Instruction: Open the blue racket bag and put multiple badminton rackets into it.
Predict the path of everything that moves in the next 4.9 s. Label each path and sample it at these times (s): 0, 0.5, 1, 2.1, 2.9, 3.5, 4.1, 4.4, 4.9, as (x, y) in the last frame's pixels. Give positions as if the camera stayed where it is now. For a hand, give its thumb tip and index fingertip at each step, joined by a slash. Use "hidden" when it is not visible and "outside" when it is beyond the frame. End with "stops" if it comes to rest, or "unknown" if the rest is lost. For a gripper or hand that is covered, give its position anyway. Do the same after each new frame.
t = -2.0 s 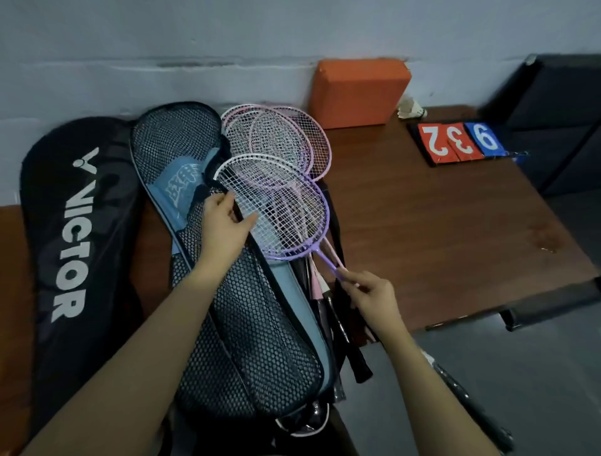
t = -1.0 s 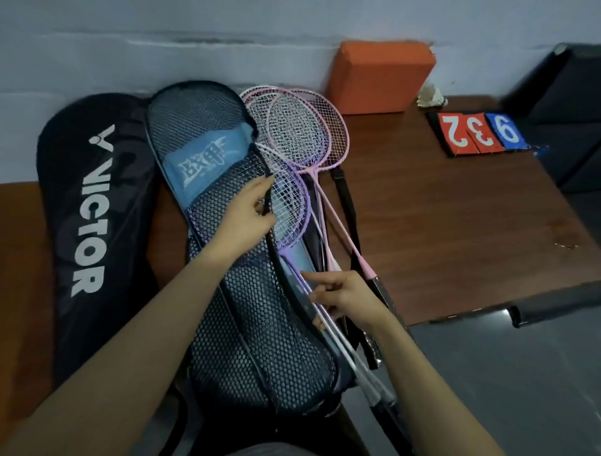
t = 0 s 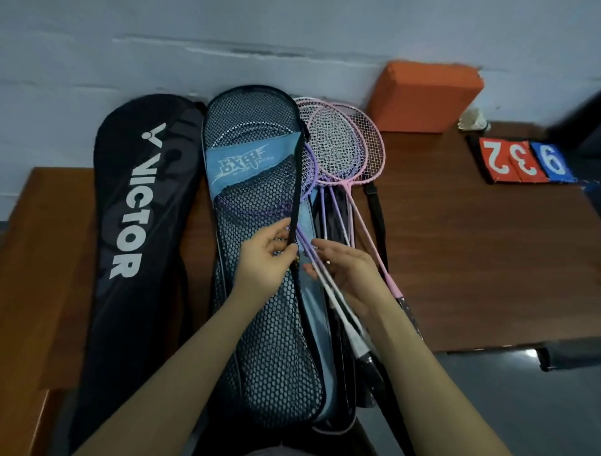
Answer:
blue mesh racket bag: (263, 235) (262, 240) (268, 251) (270, 280) (260, 280) (242, 296) (241, 313) (251, 338) (260, 350)
pair of purple and white rackets: (302, 240) (289, 221) (295, 241) (297, 266) (280, 269) (255, 289) (258, 315) (269, 318) (278, 322)
left hand: (294, 244)/(287, 215) (279, 240)/(272, 213) (315, 316)/(293, 278) (299, 385)/(308, 364) (288, 397)/(296, 359) (259, 403)/(269, 373) (260, 368)/(263, 345) (284, 384)/(283, 357) (289, 393)/(286, 361)
right hand: (319, 256)/(310, 246) (298, 235)/(292, 221) (335, 335)/(332, 311) (320, 383)/(331, 344) (315, 376)/(303, 371) (306, 352)/(296, 335) outside/(291, 394) outside/(316, 390) outside/(321, 393)

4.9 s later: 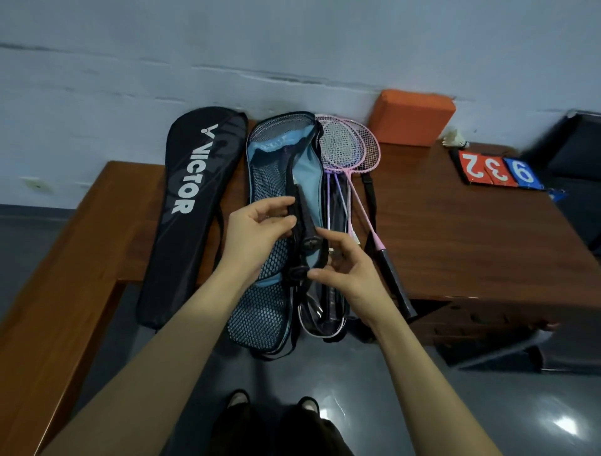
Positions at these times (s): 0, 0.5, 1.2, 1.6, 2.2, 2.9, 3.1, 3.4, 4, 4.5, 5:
blue mesh racket bag: (282, 188) (286, 193) (326, 198) (321, 200) (304, 194) (296, 201) (297, 211) (292, 207) (285, 189) (281, 172) (279, 172)
pair of purple and white rackets: (292, 179) (291, 184) (323, 191) (320, 193) (303, 188) (296, 198) (296, 207) (294, 204) (285, 189) (273, 171) (271, 172)
left hand: (295, 219)/(295, 198) (302, 223)/(302, 204) (352, 258)/(358, 233) (337, 254)/(330, 238) (287, 191)/(274, 178) (273, 199)/(271, 183) (267, 219)/(266, 206) (275, 200)/(274, 190) (296, 138)/(294, 136) (284, 126)/(282, 116) (280, 126)/(280, 114)
right hand: (307, 273)/(313, 234) (307, 262)/(310, 238) (366, 262)/(371, 255) (364, 246)/(370, 242) (328, 182)/(338, 172) (324, 189)/(320, 178) (321, 192)/(319, 179) (310, 180)/(313, 175) (303, 167)/(300, 160) (299, 125)/(302, 116) (297, 117)/(297, 114)

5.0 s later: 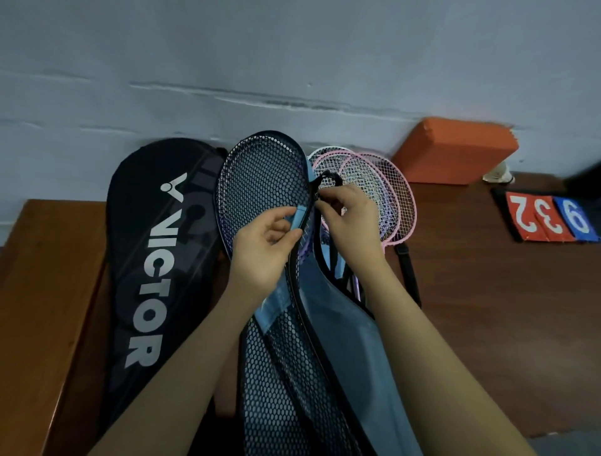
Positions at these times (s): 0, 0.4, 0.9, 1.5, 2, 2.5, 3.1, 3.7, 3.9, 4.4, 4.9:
blue mesh racket bag: (300, 310) (303, 314) (320, 331) (320, 332) (327, 352) (328, 357) (343, 393) (349, 373) (348, 378) (329, 361) (334, 387)
pair of purple and white rackets: (286, 310) (289, 315) (324, 333) (320, 332) (329, 353) (330, 356) (347, 387) (353, 373) (351, 374) (328, 354) (328, 377)
left hand: (298, 228)/(298, 207) (312, 232)/(311, 207) (347, 288)/(355, 282) (333, 268)/(335, 264) (370, 343)/(376, 345) (365, 340)/(364, 334) (423, 448)/(424, 442) (426, 401)/(420, 397) (421, 407)/(417, 397) (352, 423)/(310, 395) (336, 443)/(318, 412)
right hand: (321, 200)/(319, 193) (334, 251)/(330, 250) (365, 306)/(360, 302) (392, 351)/(388, 351) (388, 368)/(383, 367) (445, 441)/(440, 443) outside outside outside (417, 425)/(416, 385) (396, 442)/(392, 401)

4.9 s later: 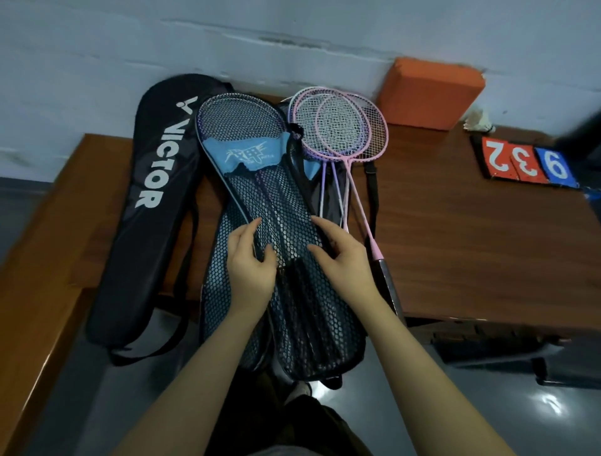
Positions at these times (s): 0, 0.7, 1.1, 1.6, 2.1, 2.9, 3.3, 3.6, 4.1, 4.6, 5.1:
blue mesh racket bag: (277, 221) (213, 190) (160, 195) (175, 202) (168, 199) (155, 197) stops
pair of purple and white rackets: (270, 207) (206, 168) (150, 171) (165, 181) (157, 180) stops
blue mesh racket bag: (230, 240) (230, 240) (230, 240) (230, 240) (230, 240) (261, 220) (257, 222) (265, 216) (293, 231) (291, 215) (262, 189)
left hand: (267, 242)/(256, 218) (154, 194)/(157, 169) (81, 186)/(86, 166) (110, 218)/(107, 199) (128, 221)/(132, 214) (258, 227)/(251, 208) (238, 230)/(228, 214) (249, 223)/(240, 213) (264, 215)/(253, 201) (263, 176)/(258, 151) (216, 142)/(204, 121)
right hand: (310, 243)/(311, 216) (210, 200)/(213, 176) (129, 185)/(137, 169) (169, 214)/(178, 202) (175, 218)/(179, 207) (276, 222)/(290, 211) (266, 219)/(291, 202) (284, 205)/(288, 184) (308, 204)/(306, 181) (291, 180)/(300, 168) (270, 134)/(277, 108)

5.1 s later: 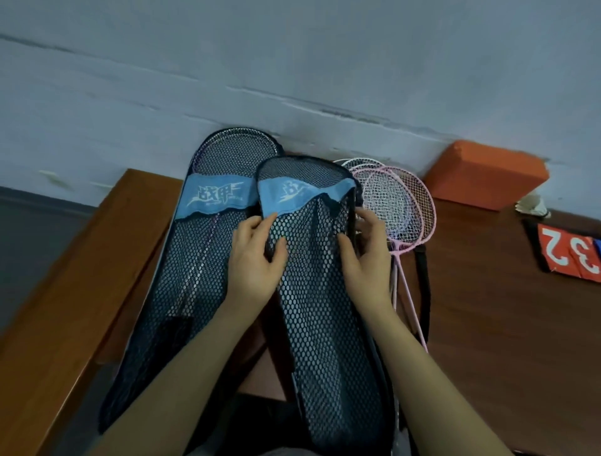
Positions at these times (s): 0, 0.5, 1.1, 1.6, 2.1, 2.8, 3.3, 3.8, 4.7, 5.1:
blue mesh racket bag: (321, 287) (323, 299) (324, 312) (322, 300) (332, 287) (343, 285) (345, 282) (346, 277) (346, 291) (349, 288)
pair of pink rackets: (400, 275) (400, 275) (400, 275) (400, 275) (400, 275) (402, 274) (407, 273) (403, 268) (433, 259) (467, 246)
left hand: (282, 238)/(271, 213) (312, 264)/(313, 252) (317, 258)/(324, 241) (295, 267)/(296, 233) (311, 228)/(317, 201) (325, 245)/(332, 227) (340, 246)/(344, 229) (342, 249)/(344, 232) (351, 246)/(352, 229) (360, 238)/(359, 221)
right hand: (341, 236)/(352, 211) (333, 267)/(337, 249) (338, 284)/(343, 266) (357, 267)/(354, 244) (372, 247)/(374, 220) (408, 274)/(410, 262) (410, 279)/(410, 265) (405, 273)/(409, 261) (431, 261)/(440, 245) (461, 257)/(469, 234)

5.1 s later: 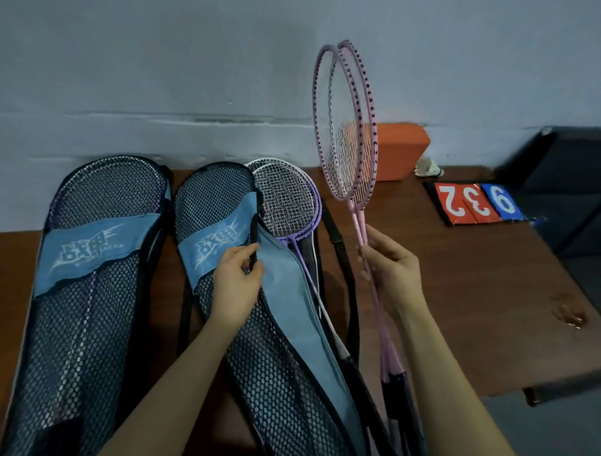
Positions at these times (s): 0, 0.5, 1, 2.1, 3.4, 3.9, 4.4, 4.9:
blue mesh racket bag: (263, 315) (268, 316) (262, 321) (256, 316) (219, 327) (221, 332) (228, 344) (227, 367)
pair of pink rackets: (362, 240) (368, 276) (358, 325) (305, 351) (259, 311) (260, 329) (270, 347) (257, 363)
left hand: (259, 259)/(256, 240) (264, 252)/(259, 234) (272, 257)/(263, 235) (275, 288)/(274, 253) (225, 323)/(224, 299) (266, 403)/(251, 364) (267, 437)/(256, 395) (261, 454)/(253, 412)
right hand: (359, 252)/(360, 228) (370, 288)/(367, 268) (363, 340)/(358, 323) (309, 365)/(302, 347) (257, 311)/(259, 299) (298, 397)/(296, 374) (309, 428)/(307, 400) (316, 408)/(294, 424)

